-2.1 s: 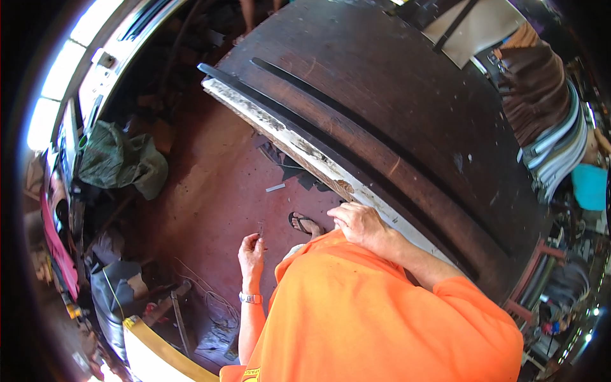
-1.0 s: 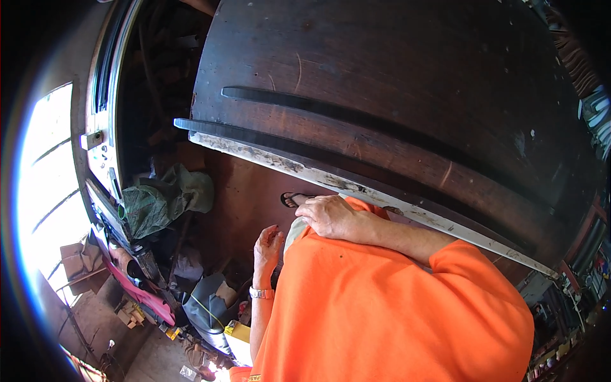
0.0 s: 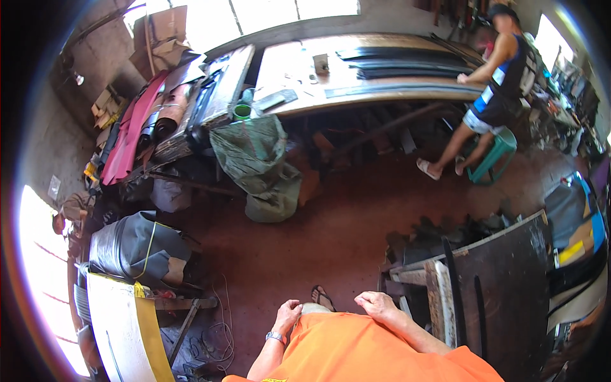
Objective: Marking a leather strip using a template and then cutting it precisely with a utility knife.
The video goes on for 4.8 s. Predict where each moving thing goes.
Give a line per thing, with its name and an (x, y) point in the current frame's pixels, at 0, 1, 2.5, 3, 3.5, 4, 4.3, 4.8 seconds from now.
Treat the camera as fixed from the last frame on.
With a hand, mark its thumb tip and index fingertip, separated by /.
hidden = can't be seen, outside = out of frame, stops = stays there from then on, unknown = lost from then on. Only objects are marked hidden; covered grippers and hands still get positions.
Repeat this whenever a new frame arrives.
utility knife with teal blade: hidden (304, 89) (323, 175) (392, 343) outside outside outside outside
long black leather strip: (459, 320) (459, 320) (459, 320) (459, 320) (459, 320) outside outside outside
left hand: (301, 305)/(298, 303) (266, 247)/(267, 248) (317, 177)/(316, 181) (389, 327)/(381, 334) outside (447, 381)/(463, 368) outside outside
right hand: (356, 300)/(357, 300) (302, 139)/(302, 141) (330, 184)/(332, 184) (392, 330)/(411, 330) outside outside outside outside

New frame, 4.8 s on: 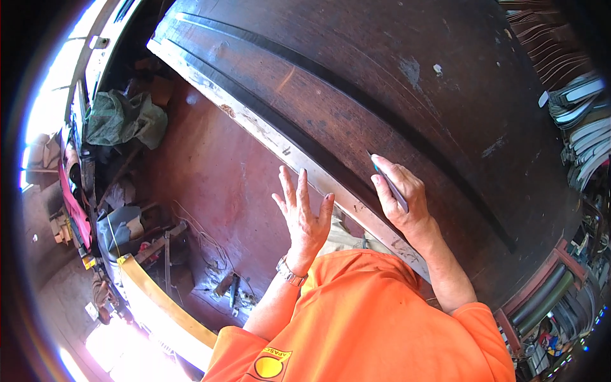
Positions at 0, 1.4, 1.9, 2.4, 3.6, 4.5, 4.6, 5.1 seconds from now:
utility knife with teal blade: (389, 182) (423, 191) (442, 222) (431, 223) (371, 174) (362, 172) (361, 171) (357, 167)
long black leather strip: (298, 138) (298, 138) (304, 132) (308, 133) (289, 114) (306, 131) stops
left hand: (330, 196)/(305, 169) (404, 259)/(409, 240) (374, 213)/(357, 191) (388, 223)/(359, 199) (352, 179)/(305, 148) unknown
right hand: (379, 175)/(378, 156) (396, 178)/(404, 180) (427, 203)/(429, 202) (417, 206)/(421, 207) (362, 164)/(368, 162) (356, 167)/(360, 161) stops

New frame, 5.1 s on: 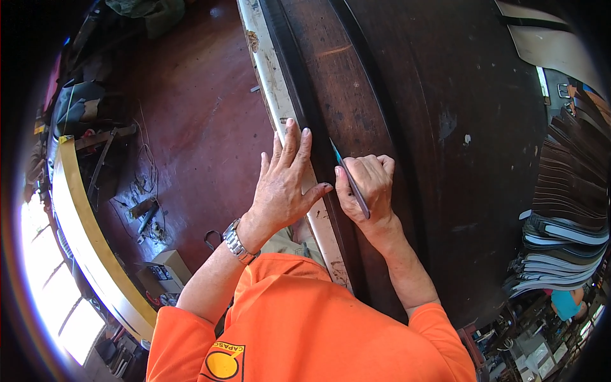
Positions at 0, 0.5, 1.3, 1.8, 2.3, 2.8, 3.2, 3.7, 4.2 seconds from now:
utility knife with teal blade: (351, 180) (350, 176) (349, 177) (351, 181) (352, 182) (349, 176) (349, 174) (344, 160) (345, 161)
left hand: (329, 188)/(306, 130) (328, 188)/(306, 130) (321, 191)/(313, 136) (325, 197)/(317, 143) (329, 197)/(317, 143) (327, 201)/(319, 143) (325, 202)/(320, 144) (330, 203)/(321, 145) (317, 150)/(301, 100)
right hand: (341, 167)/(345, 166) (338, 165)/(343, 162) (339, 163)/(342, 161) (341, 171)/(345, 166) (341, 173)/(346, 167) (338, 164)/(343, 161) (337, 163)/(342, 157) (336, 148)/(338, 146) (334, 148)/(338, 144)

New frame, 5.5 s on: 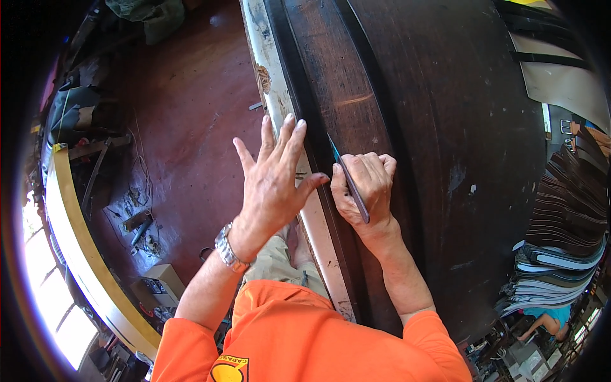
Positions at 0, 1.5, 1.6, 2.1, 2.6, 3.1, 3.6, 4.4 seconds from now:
utility knife with teal blade: (349, 180) (348, 171) (357, 198) (365, 224) (367, 223) (364, 209) (360, 186) (360, 179)
long black leather strip: (326, 167) (329, 182) (336, 174) (334, 156) (336, 159) (338, 163) (339, 170) (340, 174)
left hand: (318, 181)/(302, 126) (321, 173)/(306, 113) (329, 199)/(320, 140) (340, 214)/(328, 158) unknown
right hand: (338, 165)/(342, 163) (338, 157)/(343, 158) (347, 183)/(352, 183) (356, 211)/(360, 208) (356, 208)/(361, 207) (353, 193)/(358, 191) (349, 171)/(353, 169) (348, 163)/(352, 158)

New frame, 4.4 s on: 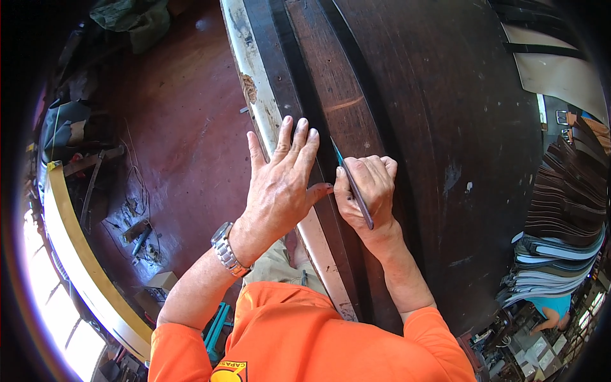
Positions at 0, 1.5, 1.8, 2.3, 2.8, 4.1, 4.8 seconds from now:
utility knife with teal blade: (353, 184) (360, 210) (355, 195) (353, 183) (350, 170) (376, 215) (371, 273)
long black leather strip: (333, 180) hidden (333, 176) (334, 179) (335, 184) (333, 171) (325, 162)
right hand: (340, 168)/(344, 164) (348, 194)/(352, 190) (343, 179)/(347, 176) (343, 169)/(346, 166) (337, 152)/(341, 151) (362, 202)/(366, 200) (364, 264)/(368, 262)

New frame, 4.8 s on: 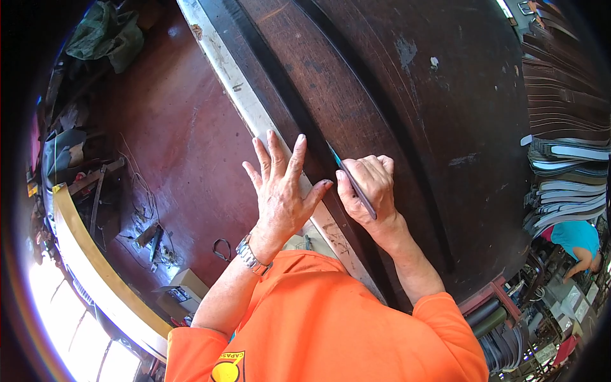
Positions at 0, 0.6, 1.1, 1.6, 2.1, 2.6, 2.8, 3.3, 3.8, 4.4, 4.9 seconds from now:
utility knife with teal blade: (352, 181) (359, 185) (358, 183) (353, 179) (340, 155) (340, 153) (335, 143) (324, 120) (316, 110) (304, 88) (290, 66)
left hand: (322, 182)/(300, 137) (326, 181)/(303, 137) (327, 181)/(303, 136) (326, 182)/(305, 137) (323, 184)/(305, 138) (314, 155)/(293, 107) (313, 160)/(294, 110) (300, 135)/(278, 90) (294, 127)/(274, 81) (278, 93)/(255, 55) (279, 98)/(260, 55)
right hand: (341, 172)/(345, 168) (345, 175)/(349, 172) (345, 174)/(349, 170) (341, 168)/(344, 166) (328, 145)/(332, 145) (326, 140)/(330, 139) (321, 131)/(325, 131) (310, 109)/(314, 110) (302, 97)/(306, 99) (291, 78)/(295, 79) (277, 57)/(282, 58)

